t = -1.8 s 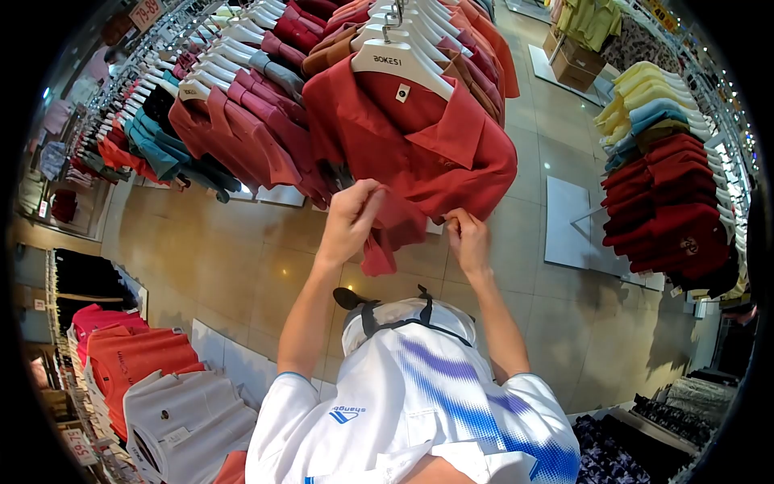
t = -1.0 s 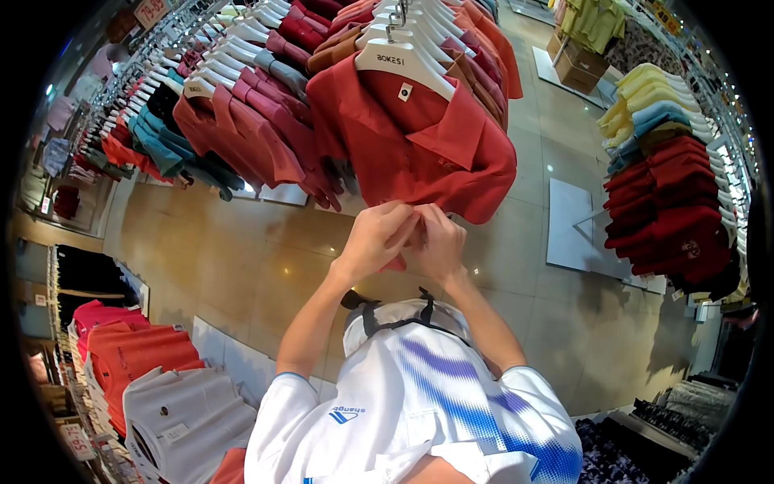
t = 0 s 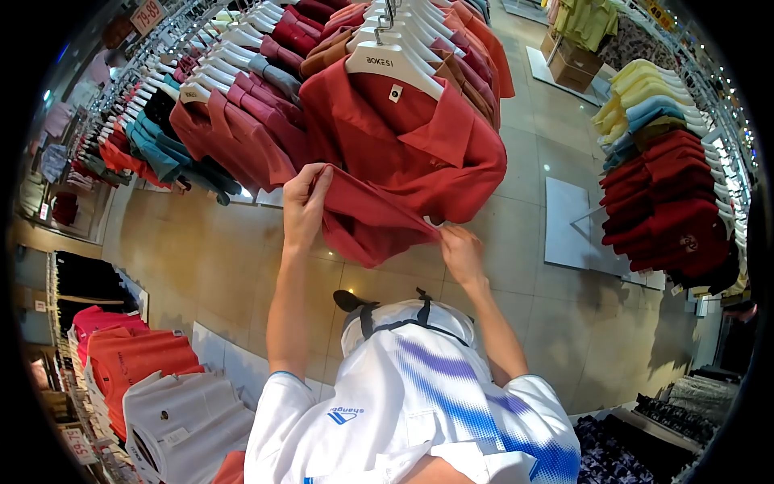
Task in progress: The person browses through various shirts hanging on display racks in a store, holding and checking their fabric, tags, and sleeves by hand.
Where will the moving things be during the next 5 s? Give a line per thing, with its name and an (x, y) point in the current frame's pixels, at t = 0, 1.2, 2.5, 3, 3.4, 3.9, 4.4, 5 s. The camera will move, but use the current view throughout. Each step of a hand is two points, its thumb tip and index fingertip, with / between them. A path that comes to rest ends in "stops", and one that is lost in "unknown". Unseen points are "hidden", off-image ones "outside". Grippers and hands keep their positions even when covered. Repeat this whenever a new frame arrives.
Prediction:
left hand: (333, 169)/(334, 171) (332, 173)/(332, 173) (377, 259)/(362, 238) (358, 249)/(356, 237) (344, 249)/(338, 252) (342, 236)/(336, 238) (330, 244)/(325, 245) (359, 267)/(350, 263)
right hand: (440, 235)/(440, 231) (451, 247)/(454, 247) (425, 218)/(382, 217) (444, 213)/(397, 209) (457, 206)/(411, 205) (475, 206)/(421, 204) (469, 214)/(418, 211) (427, 226)/(404, 228)

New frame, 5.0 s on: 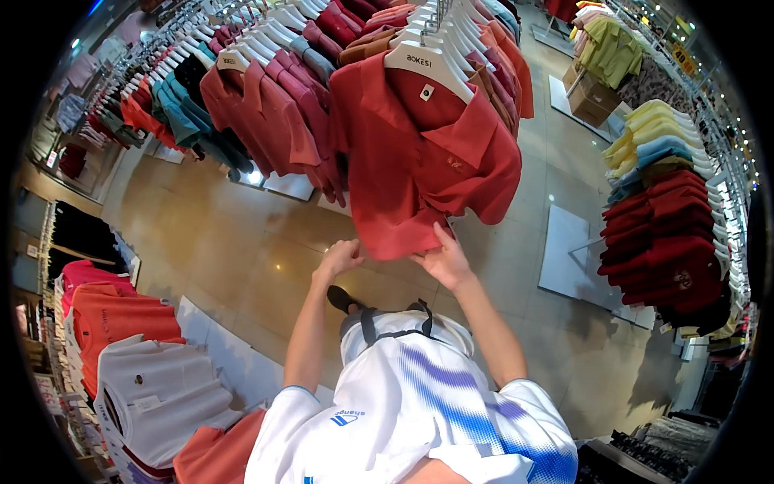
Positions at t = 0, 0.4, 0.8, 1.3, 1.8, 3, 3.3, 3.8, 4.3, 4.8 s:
red polo shirt on white hanger: (421, 157) (429, 154) (427, 153) (422, 145) (422, 147) (404, 99) (401, 114) (394, 114) (351, 208) (365, 219)
left hand: (362, 257)/(354, 252) (421, 121)/(401, 103) (429, 86)/(428, 83) (416, 81)/(418, 87) (413, 78)/(417, 84) (354, 129)/(353, 131) (355, 137)/(354, 138) (404, 123)/(414, 96) (332, 190)/(336, 181) (276, 205)/(299, 159)
right hand: (439, 222)/(415, 222) (414, 230)/(405, 229) (418, 226)/(407, 225) (421, 211)/(411, 211) (420, 210)/(411, 209) (474, 125)/(493, 105) (471, 123)/(487, 114) (454, 180)/(478, 164) (458, 220)/(474, 161) (461, 227)/(466, 207)

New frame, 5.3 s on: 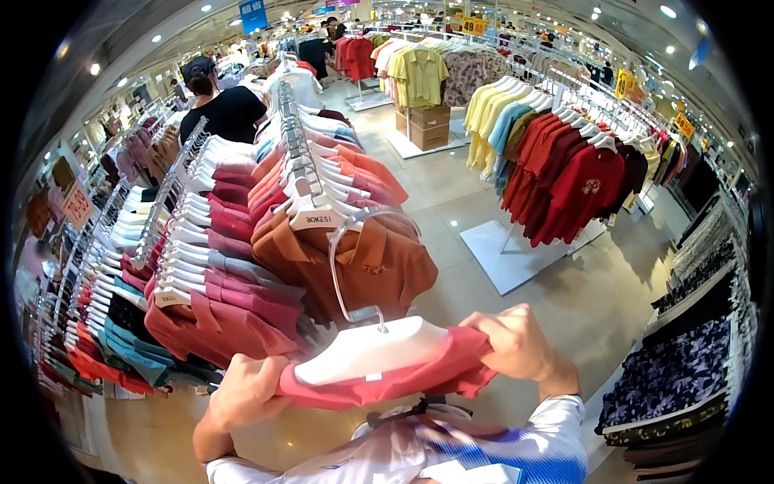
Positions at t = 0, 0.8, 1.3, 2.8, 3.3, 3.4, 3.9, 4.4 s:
red polo shirt on white hanger: (385, 373) (390, 383) (353, 391) (355, 305) (351, 306) (354, 306) (348, 307) (341, 298)
left hand: (296, 390)/(289, 363) (303, 416)/(292, 374) (352, 432)/(356, 401) (319, 356)/(304, 353) (330, 364)/(328, 360) (333, 367)/(332, 362) (350, 389)/(350, 390) (327, 344)/(333, 345)
right hand: (478, 343)/(469, 329) (469, 342)/(466, 328) (396, 334)/(378, 297) (407, 251)/(408, 239) (399, 257)/(398, 244) (400, 254)/(399, 241) (413, 256)/(418, 240) (374, 353)/(370, 343)

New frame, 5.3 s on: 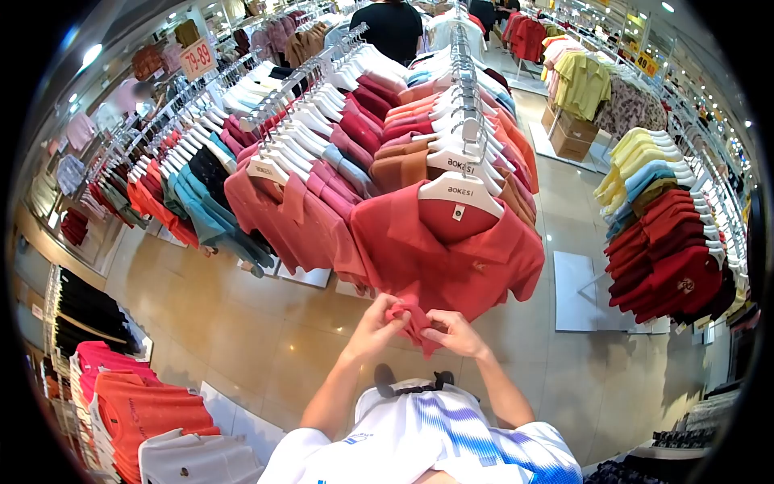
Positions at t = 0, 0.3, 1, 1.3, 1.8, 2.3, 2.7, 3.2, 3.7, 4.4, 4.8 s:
red polo shirt on white hanger: (443, 260) (444, 262) (444, 265) (451, 269) (456, 261) (454, 269) (457, 267) (459, 265) (459, 276) (469, 276) (471, 273)
left hand: (409, 316)/(403, 306) (391, 315)/(388, 302) (385, 292)/(388, 290) (368, 285)/(374, 286) (450, 327)/(451, 311) (383, 251)/(388, 253) (376, 258)/(382, 259) (388, 278)/(392, 279) (377, 275)/(383, 284) (399, 305)/(395, 305) (392, 316)/(396, 314)
right hand: (424, 328)/(423, 327) (458, 312)/(459, 312) (474, 311)/(476, 313) (478, 309)/(479, 313) (455, 320)/(455, 317) (501, 306)/(503, 307) (517, 286)/(512, 295) (503, 302)/(507, 304) (522, 273)/(510, 278) (541, 268)/(524, 267) (551, 265)/(534, 266)

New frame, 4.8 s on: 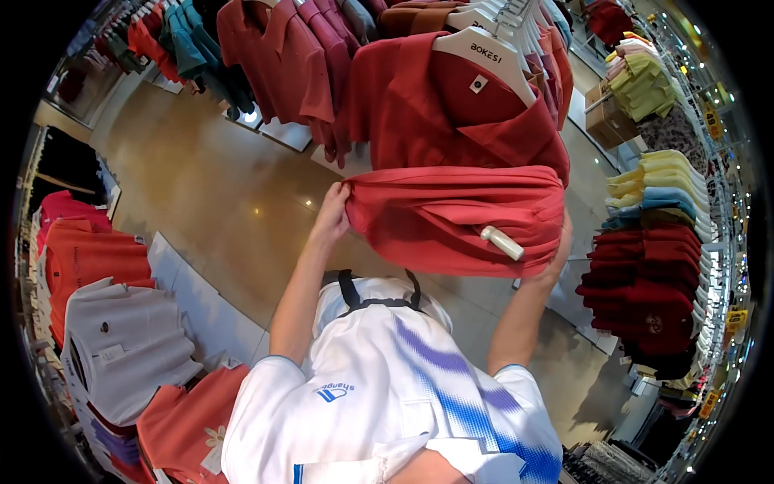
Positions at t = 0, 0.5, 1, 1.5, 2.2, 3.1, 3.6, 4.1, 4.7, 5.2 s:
red polo shirt on white hanger: (457, 157) (444, 182) (430, 171) (419, 165) (409, 161) (406, 154) (433, 154) (450, 132) (428, 131) hidden
left hand: (349, 182)/(354, 182) (313, 146)/(335, 140) (380, 139)/(413, 140) (348, 102)/(367, 118) (333, 40)/(363, 13) unknown
right hand: (562, 188)/(542, 176) (599, 210)/(585, 196) (435, 246)/(467, 197) (498, 183)/(485, 171) (531, 167)/(524, 148) (580, 146)/(573, 115) (502, 197)/(513, 180) (435, 219)/(436, 200) (419, 202)/(431, 187) (319, 186)/(330, 185)

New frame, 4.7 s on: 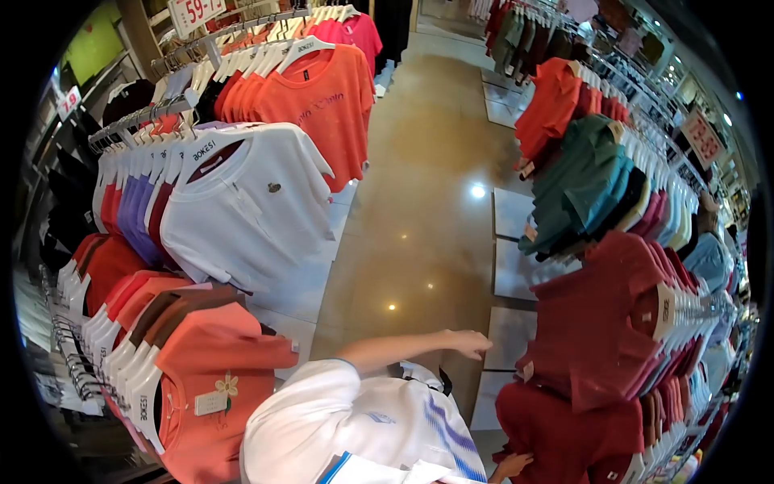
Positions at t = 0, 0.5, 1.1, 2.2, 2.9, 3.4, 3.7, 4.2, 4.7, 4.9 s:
colorful and white hang tags: hidden hidden (353, 52) (353, 52) (353, 52) (354, 54) (383, 36) stops
left hand: (479, 358)/(481, 348) (422, 244)/(414, 249) (415, 130)/(410, 138) (390, 73)/(391, 79) (396, 66)/(398, 72) (360, 48)/(351, 52) (382, 30)/(380, 31) stops
right hand: (514, 454)/(528, 456) (503, 382)/(506, 390) (472, 178)/(474, 189) (392, 30)/(389, 26) (363, 17)/(359, 14) (366, 17)/(362, 16) (383, 11)/(380, 4) (388, 31)/(386, 32) stops

